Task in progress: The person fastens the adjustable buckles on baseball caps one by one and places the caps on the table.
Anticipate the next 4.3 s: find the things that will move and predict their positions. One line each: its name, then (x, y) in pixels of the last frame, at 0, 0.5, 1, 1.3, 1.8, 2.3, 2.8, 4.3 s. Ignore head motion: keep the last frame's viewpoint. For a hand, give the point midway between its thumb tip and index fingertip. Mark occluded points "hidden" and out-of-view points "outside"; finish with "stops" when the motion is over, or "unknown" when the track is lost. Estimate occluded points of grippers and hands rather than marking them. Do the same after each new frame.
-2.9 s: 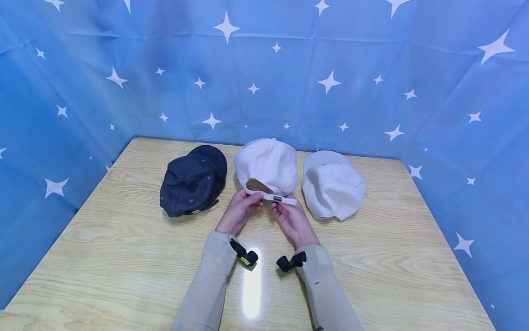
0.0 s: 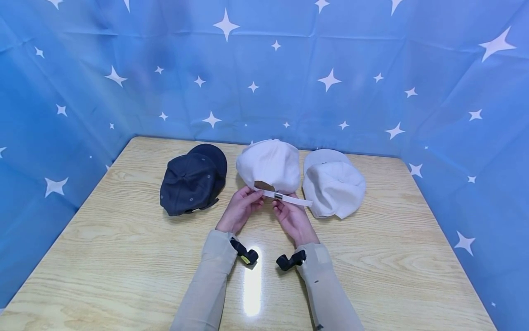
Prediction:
right hand: (286, 195) (285, 196) (280, 197) (280, 198) (275, 200) (276, 198) (280, 196) (283, 194)

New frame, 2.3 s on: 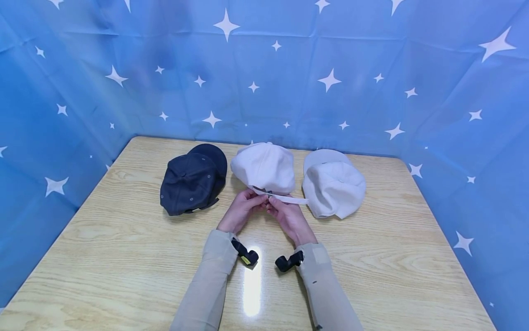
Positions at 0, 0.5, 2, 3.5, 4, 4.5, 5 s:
white baseball cap with black lettering: (264, 168) (264, 168) (264, 168) (269, 184) (271, 184) (268, 182) hidden
left hand: (273, 196) (269, 194) (271, 194) (241, 175) (247, 175) (248, 176) unknown
right hand: (276, 198) (280, 195) (283, 194) (302, 182) stops

